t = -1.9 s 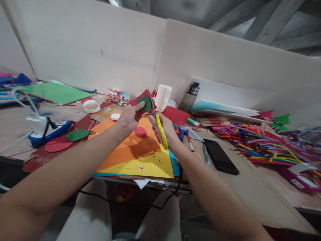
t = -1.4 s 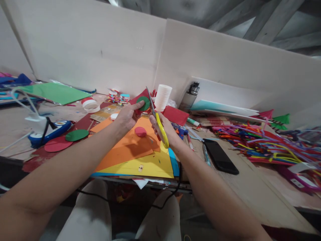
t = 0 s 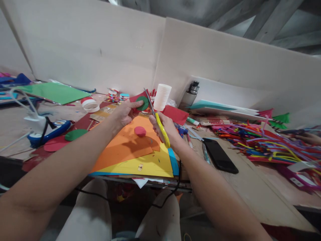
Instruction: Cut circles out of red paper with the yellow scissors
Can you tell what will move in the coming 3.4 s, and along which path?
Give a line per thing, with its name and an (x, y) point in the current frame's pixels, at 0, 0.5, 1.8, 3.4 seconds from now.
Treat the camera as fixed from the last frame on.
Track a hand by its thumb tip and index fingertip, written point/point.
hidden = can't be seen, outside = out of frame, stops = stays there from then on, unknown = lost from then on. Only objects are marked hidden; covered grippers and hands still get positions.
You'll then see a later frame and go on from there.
yellow-handled scissors: (157, 118) (156, 118) (156, 136) (155, 136)
red paper with green circle template: (141, 103) (139, 103) (136, 108) (135, 108)
left hand: (143, 102)/(141, 99) (141, 102)/(142, 98) (139, 107)/(136, 103) (137, 106)/(135, 101)
right hand: (149, 117)/(153, 123) (148, 119)/(152, 124) (161, 129)/(166, 127) (224, 156)/(222, 153)

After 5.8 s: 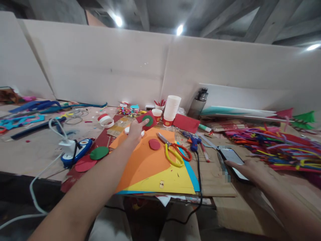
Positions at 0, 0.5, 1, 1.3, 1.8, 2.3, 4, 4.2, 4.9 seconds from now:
yellow-handled scissors: (170, 149) (170, 149) (169, 149) (178, 136) (173, 132) (172, 136) (174, 138) stops
red paper with green circle template: (147, 121) (143, 118) (128, 109) (144, 114) (151, 121) (145, 116) (155, 127) stops
left hand: (151, 119)/(148, 116) (146, 116)/(143, 113) (128, 105)/(127, 106) (147, 112)/(144, 108) (156, 120)/(152, 116) (148, 115)/(144, 111) (159, 127)/(159, 124) stops

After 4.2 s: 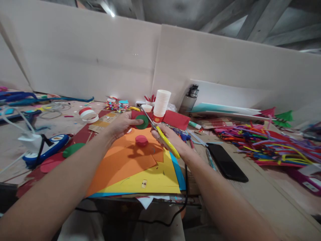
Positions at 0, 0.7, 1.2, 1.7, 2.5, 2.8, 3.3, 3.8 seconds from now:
yellow-handled scissors: (160, 131) (160, 132) (159, 134) (160, 136) (173, 121) (157, 133) (171, 123) (161, 131)
red paper with green circle template: (140, 120) (140, 121) (140, 123) (139, 125) (145, 128) (148, 135) (154, 126) (134, 112)
left hand: (145, 121)/(146, 117) (145, 123)/(147, 120) (144, 126)/(146, 124) (143, 128)/(144, 126) (146, 131)/(147, 127) (152, 141)/(154, 134) (159, 127)/(158, 124) (140, 110)/(135, 110)
right hand: (150, 133)/(155, 136) (150, 133)/(157, 138) (151, 136)/(155, 137) (151, 137)/(154, 139) (161, 127)/(164, 118) (152, 137)/(152, 126) (159, 123)/(163, 118) (152, 133)/(156, 135)

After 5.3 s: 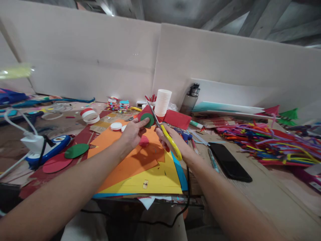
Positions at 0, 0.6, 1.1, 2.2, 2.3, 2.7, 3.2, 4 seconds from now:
right hand: (154, 131)/(157, 134) (154, 131)/(157, 135) (156, 131)/(161, 136) (156, 132)/(161, 136) (156, 132)/(161, 136) (156, 132)/(162, 136) (157, 132)/(164, 137) (157, 134)/(163, 139)

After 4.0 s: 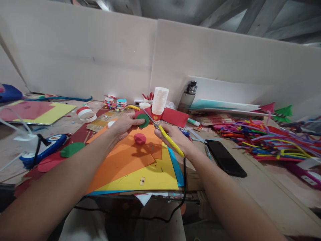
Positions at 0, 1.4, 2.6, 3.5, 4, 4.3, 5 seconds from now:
yellow-handled scissors: (161, 130) (173, 120) (171, 121) (162, 130) stops
red paper with green circle template: (142, 119) hidden (154, 129) (138, 113) (144, 117) stops
right hand: (154, 131)/(159, 136) (160, 124)/(164, 119) (159, 123)/(164, 118) (153, 132)/(159, 136) (152, 130)/(157, 133) stops

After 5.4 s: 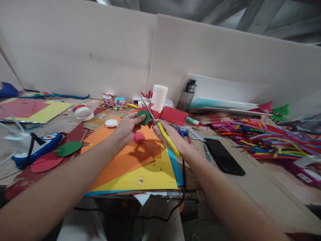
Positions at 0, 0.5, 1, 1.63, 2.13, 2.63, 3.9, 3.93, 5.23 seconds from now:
yellow-handled scissors: (160, 127) (161, 128) (161, 129) (163, 131) (163, 132) (171, 135) (166, 121) (165, 122) (160, 129)
red paper with green circle template: (144, 117) (144, 117) (143, 118) (143, 119) (143, 121) (134, 114) (145, 121) (143, 118) (142, 114)
left hand: (148, 115)/(145, 116) (147, 115)/(145, 116) (148, 116)/(145, 116) (147, 118)/(145, 118) (146, 122)/(145, 122) (137, 114)/(134, 114) (150, 119)/(147, 120) (148, 116)/(144, 118) (146, 113)/(142, 115)
right hand: (151, 128)/(155, 131) (152, 129)/(157, 133) (152, 129)/(159, 134) (152, 130)/(157, 134) (154, 134)/(159, 137) (160, 133)/(166, 136) (155, 123)/(158, 118) (154, 124)/(157, 120) (152, 129)/(156, 132)

